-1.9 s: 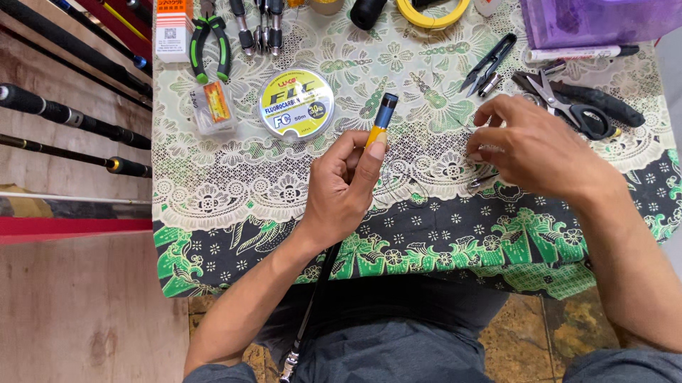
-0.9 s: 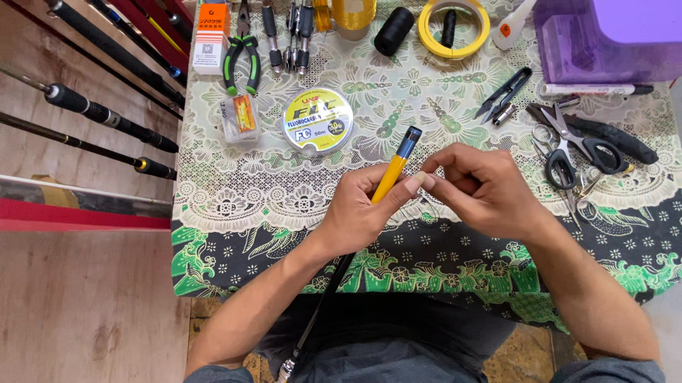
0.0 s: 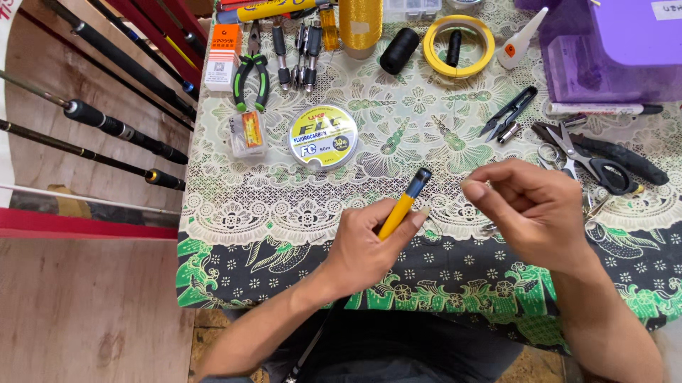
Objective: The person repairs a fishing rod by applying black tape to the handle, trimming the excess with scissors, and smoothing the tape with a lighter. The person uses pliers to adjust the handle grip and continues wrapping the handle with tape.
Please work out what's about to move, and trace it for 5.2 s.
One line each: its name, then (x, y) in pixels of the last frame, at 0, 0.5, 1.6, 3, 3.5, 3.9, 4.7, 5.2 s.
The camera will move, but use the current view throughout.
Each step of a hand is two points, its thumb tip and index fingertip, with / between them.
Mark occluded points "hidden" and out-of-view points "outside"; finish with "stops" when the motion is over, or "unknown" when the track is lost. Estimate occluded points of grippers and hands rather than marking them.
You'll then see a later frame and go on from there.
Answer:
black fishing rod section with yellow and blue end: (404, 206) (404, 226) (398, 235) (401, 250) (407, 241) (407, 249) (399, 241) (402, 242)
left hand: (424, 220)/(411, 236) (414, 234)/(417, 215) (406, 242)/(404, 205) (399, 217)/(419, 233) (417, 243)/(410, 221) (406, 233)/(408, 231) (389, 219)/(398, 220) (400, 228)/(401, 226)
right hand: (468, 189)/(465, 186) (496, 229)/(497, 224) (430, 235)/(446, 230) (420, 228)/(418, 213) (430, 232)/(434, 219) (424, 234)/(429, 220) (447, 236)/(449, 217) (451, 241)/(451, 233)

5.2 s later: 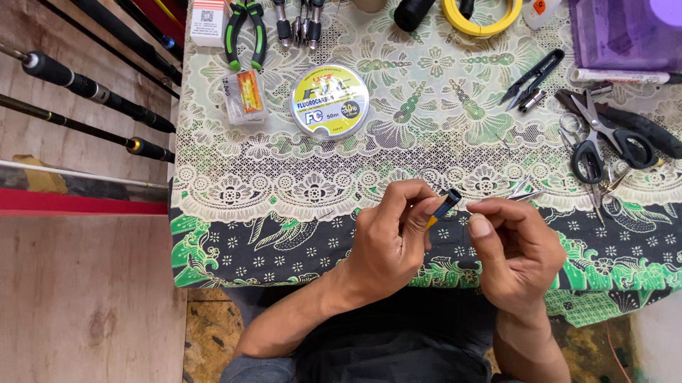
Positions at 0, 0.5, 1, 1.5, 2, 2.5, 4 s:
black fishing rod section with yellow and blue end: (433, 219) (432, 220) (439, 221) (439, 221) (437, 229) (439, 240) (432, 233)
left hand: (431, 204)/(431, 202) (431, 202)/(431, 195) (438, 204)/(436, 200) (436, 203)/(437, 196) (443, 206)/(439, 204) (450, 214)/(446, 217) (440, 234)/(446, 213)
right hand: (478, 218)/(477, 209) (472, 217)/(466, 213) (470, 227)/(465, 222) (469, 222)/(467, 218) (465, 219)/(468, 211) (466, 226)/(466, 217) (479, 228)/(478, 236)

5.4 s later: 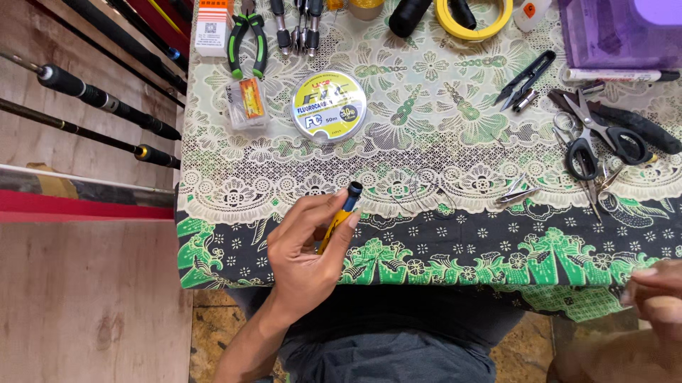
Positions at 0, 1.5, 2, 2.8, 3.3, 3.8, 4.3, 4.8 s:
black fishing rod section with yellow and blue end: (342, 217) (314, 219) (314, 218) (311, 218) stops
left hand: (356, 219)/(347, 197) (327, 224)/(315, 198) (324, 225)/(315, 198) stops
right hand: (625, 309)/(637, 304) (483, 10)/outside (461, 9)/(470, 1) (453, 20)/(462, 4) (472, 10)/outside (471, 8)/outside (330, 40)/(347, 47) (263, 40)/(263, 43)

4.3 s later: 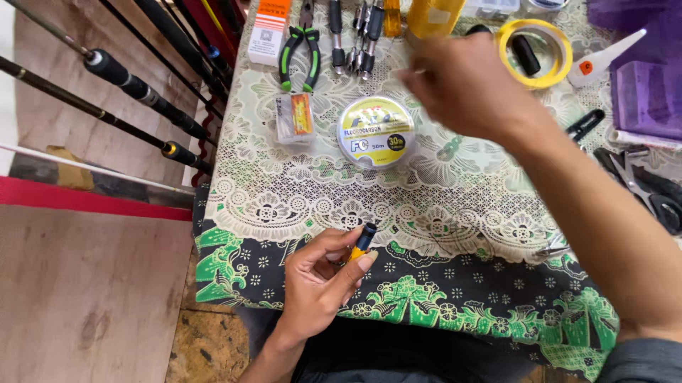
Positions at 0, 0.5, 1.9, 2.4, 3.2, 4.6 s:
black fishing rod section with yellow and blue end: (357, 253) (357, 252) (359, 261) (285, 330) (298, 332) (306, 326)
green and black pliers: (303, 39) (296, 44) (560, 116) (584, 151) (532, 104) (513, 106)
left hand: (369, 261)/(363, 232) (368, 260)/(362, 234) (370, 270)/(364, 241) (298, 336)/(280, 305) (310, 337)/(293, 306) (315, 332)/(303, 302)
right hand: (402, 73)/(415, 81) (323, 58)/(322, 60) (583, 135)/(578, 116) (610, 161)/(610, 146) (586, 101)/(559, 86) (544, 133)/(547, 116)

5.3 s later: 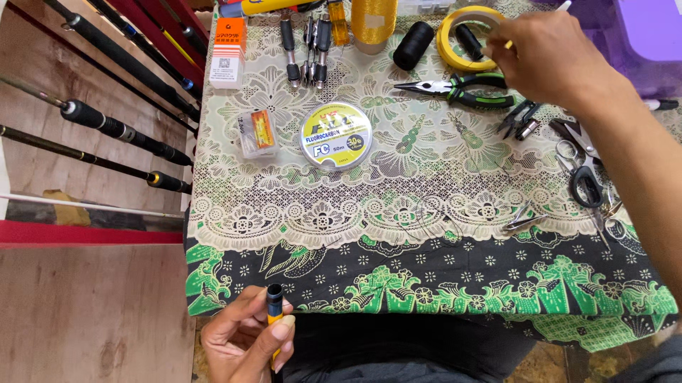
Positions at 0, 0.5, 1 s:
black fishing rod section with yellow and blue end: (275, 319) (275, 319) (260, 318)
small black thread spool: (469, 41) (465, 32) (533, 4)
left hand: (286, 325)/(268, 295) (287, 324)/(269, 297) (270, 325)/(249, 296)
right hand: (493, 50)/(498, 51) (475, 44)/(479, 29) (541, 22)/(554, 15)

